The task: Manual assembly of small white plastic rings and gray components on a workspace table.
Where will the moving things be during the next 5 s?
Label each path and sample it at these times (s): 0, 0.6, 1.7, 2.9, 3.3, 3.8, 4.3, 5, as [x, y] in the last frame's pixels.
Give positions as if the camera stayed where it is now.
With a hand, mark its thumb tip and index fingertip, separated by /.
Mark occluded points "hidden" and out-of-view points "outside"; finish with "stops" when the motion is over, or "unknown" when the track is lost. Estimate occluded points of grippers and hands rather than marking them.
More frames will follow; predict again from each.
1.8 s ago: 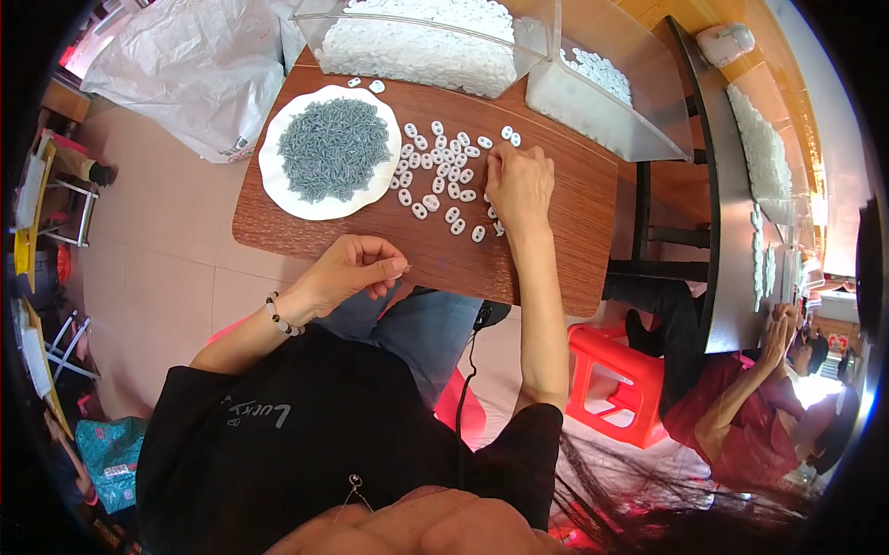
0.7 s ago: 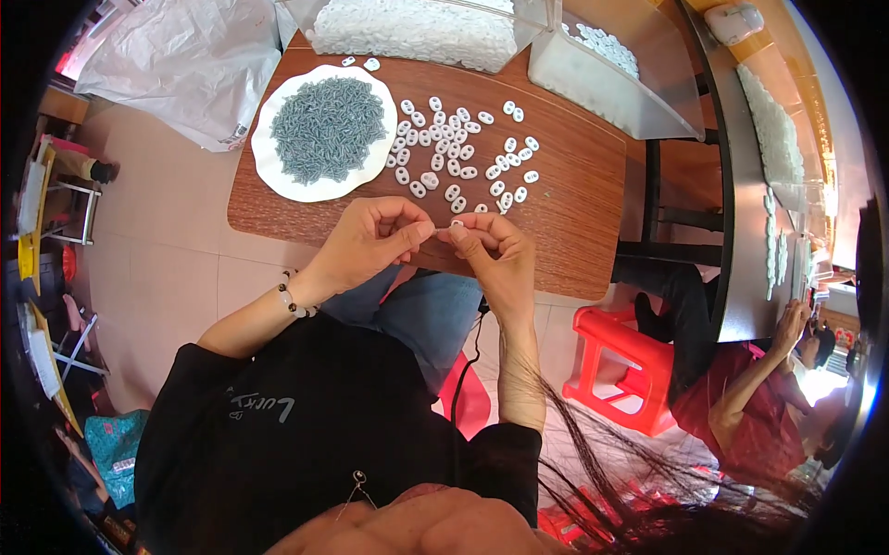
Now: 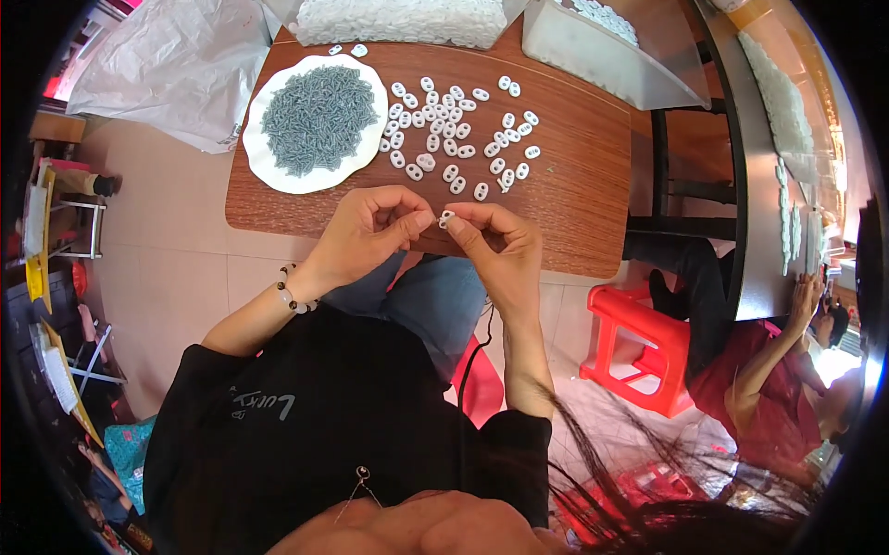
white plastic two-hole insert: [446, 219] [445, 219] [433, 225] [442, 218] [438, 223] [438, 223] [431, 224] [437, 259]
white oval plastic shell: hidden hidden hidden [408, 210] [413, 209] [414, 216] [418, 223] [425, 257]
left hand: [428, 218]/[427, 223] [426, 218]/[425, 220] [423, 227]/[422, 227] [403, 204]/[418, 198] [399, 204]/[416, 202] [403, 215]/[418, 208] [410, 221]/[421, 214] [419, 257]/[425, 262]
right hand: [454, 223]/[451, 211] [452, 224]/[451, 211] [440, 230]/[440, 217] [450, 222]/[448, 212] [447, 228]/[445, 218] [447, 227]/[447, 218] [440, 229]/[441, 220] [433, 267]/[436, 246]

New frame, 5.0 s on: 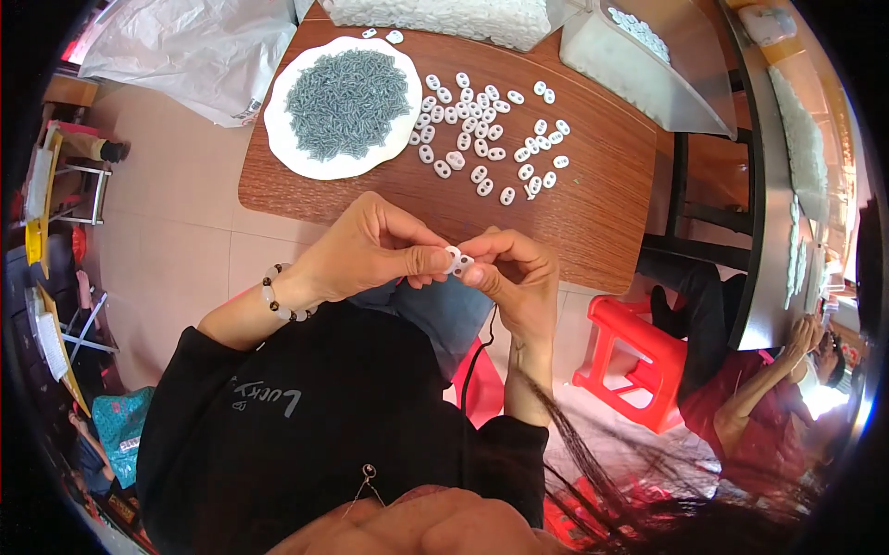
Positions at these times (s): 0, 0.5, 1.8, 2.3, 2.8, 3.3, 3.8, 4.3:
white plastic two-hole insert: [464, 264] [464, 282] hidden [482, 242] [631, 51] hidden hidden hidden
white oval plastic shell: [453, 259] [455, 278] hidden [476, 240] [628, 50] hidden hidden hidden
left hand: [449, 260]/[452, 265] [450, 281]/[451, 285] [447, 304]/[459, 312] [471, 232]/[473, 253] [644, 45]/[613, 62] outside/[612, 3] outside [480, 19]/[530, 6]
right hand: [460, 271]/[463, 249] [459, 301]/[442, 244] [451, 314]/[437, 283] [505, 247]/[467, 209] [563, 241]/[532, 222] [565, 237]/[539, 227] [570, 244]/[546, 238] [566, 243]/[543, 239]

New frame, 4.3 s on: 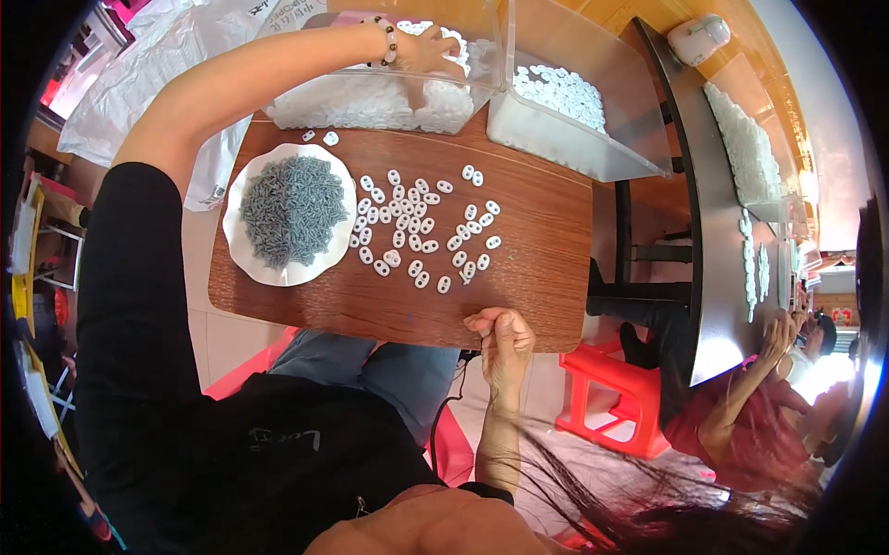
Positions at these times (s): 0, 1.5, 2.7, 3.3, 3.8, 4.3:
handful of white plastic pieces: [439, 53] [516, 46] [444, 222] [441, 221] [435, 223] [424, 224]
left hand: [410, 104]/[458, 82] [525, 84]/[508, 74] [476, 196]/[427, 203] [433, 191]/[472, 191] [441, 209]/[467, 190] [369, 318]/[377, 322]
right hand: [506, 317]/[484, 315] [498, 289]/[478, 285] [471, 280]/[480, 265] [476, 277]/[481, 266] [476, 276]/[481, 264] [484, 276]/[485, 264]

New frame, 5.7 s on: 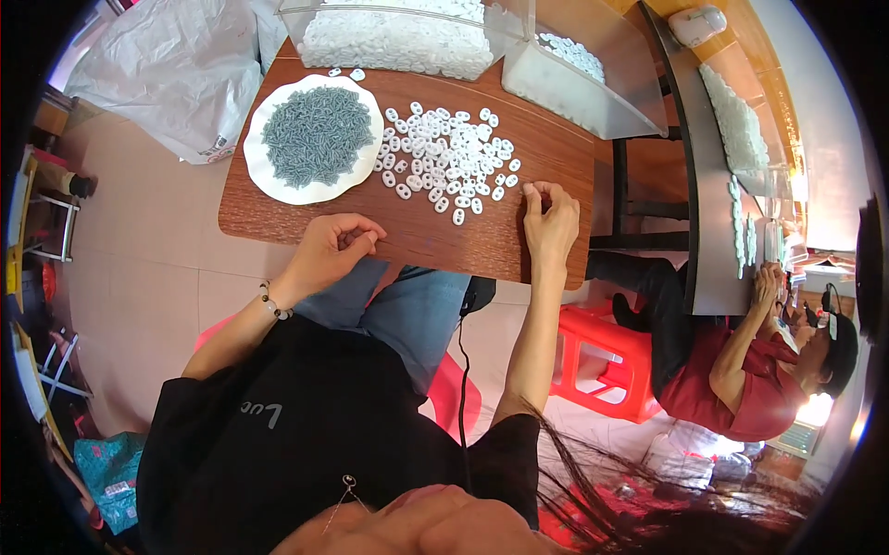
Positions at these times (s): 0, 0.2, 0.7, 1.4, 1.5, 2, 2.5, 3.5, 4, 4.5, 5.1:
white plastic two-hole insert: hidden hidden hidden hidden hidden [487, 247] [470, 242] [374, 167] [351, 176] [354, 177] hidden
left hand: [373, 237]/[381, 237] [373, 238]/[381, 236] [374, 238]/[381, 237] [370, 230]/[375, 233] [366, 224]/[371, 225] [336, 148]/[330, 138] [323, 137]/[320, 136] [344, 152]/[353, 154] [347, 162]/[354, 170] [345, 174]/[344, 168] [313, 157]/[326, 159]
right hand: [531, 191]/[536, 193] [515, 187]/[515, 180] [485, 178]/[486, 170] [484, 175]/[489, 173] [491, 183]/[495, 181] [492, 248]/[488, 247] [474, 244]/[471, 239] [379, 178]/[379, 164] [368, 173]/[362, 159] [365, 176]/[366, 171] [357, 162]/[360, 154]

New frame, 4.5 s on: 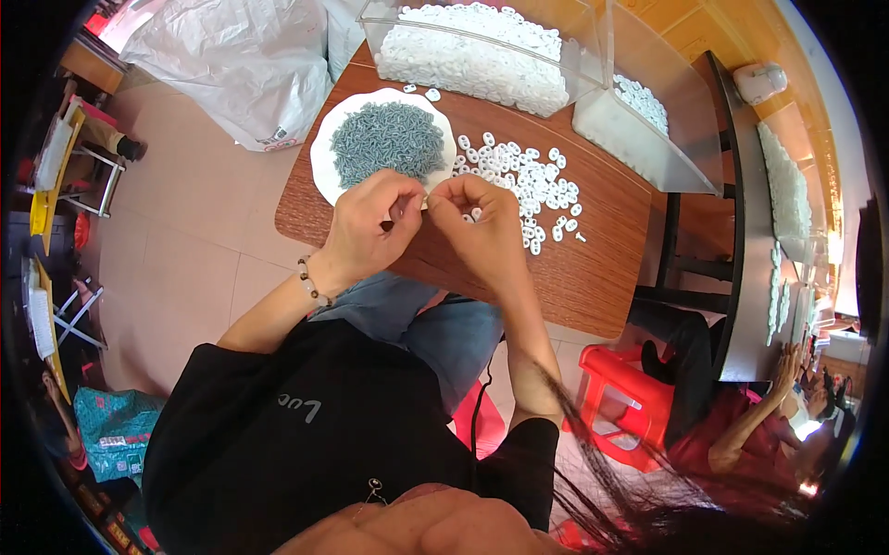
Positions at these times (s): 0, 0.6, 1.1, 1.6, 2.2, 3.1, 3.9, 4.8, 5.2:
white plastic two-hole insert: [425, 203] hidden hidden hidden hidden [481, 283] stops
left hand: [417, 200]/[417, 193] [386, 175]/[398, 179] [437, 236]/[446, 244] [455, 276]/[458, 286] [458, 270]/[459, 273] [464, 275]/[464, 277] [466, 279]/[466, 282] [458, 264]/[465, 278] [461, 268]/[466, 278]
right hand: [436, 204]/[437, 199] [429, 188]/[434, 180] [465, 252]/[463, 246] [475, 288]/[474, 282] [499, 270]/[499, 256] [489, 284]/[485, 277] stops

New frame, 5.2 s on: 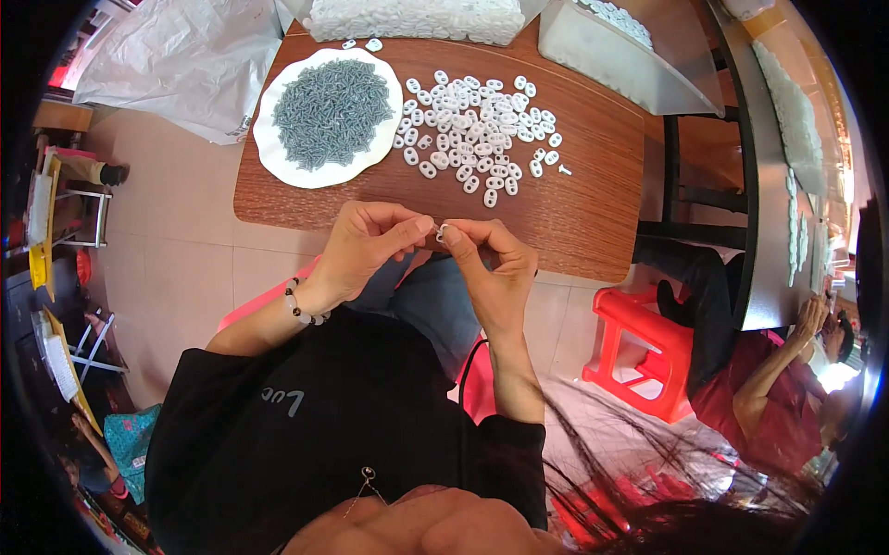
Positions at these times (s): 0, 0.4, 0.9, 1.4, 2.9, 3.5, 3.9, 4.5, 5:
white plastic two-hole insert: [443, 232] [441, 230] [440, 231] [452, 230] [448, 229] [444, 230] [445, 230] [458, 225] [505, 222]
small gray spring: [436, 228] [438, 227] [440, 226] [442, 226] hidden hidden hidden [447, 223] [496, 214]
left hand: [422, 222]/[432, 232] [423, 227]/[431, 233] [423, 228]/[432, 233] [409, 215]/[429, 229] [430, 226]/[436, 228] [431, 226]/[433, 238] [438, 227]/[441, 235] [423, 196]/[444, 223] [433, 198]/[437, 184]
right hand: [450, 234]/[450, 227] [449, 235]/[448, 226] [447, 234]/[448, 225] [458, 232]/[459, 224] [455, 234]/[456, 223] [452, 234]/[453, 224] [453, 232]/[452, 223] [468, 228]/[467, 220] [511, 225]/[510, 214]

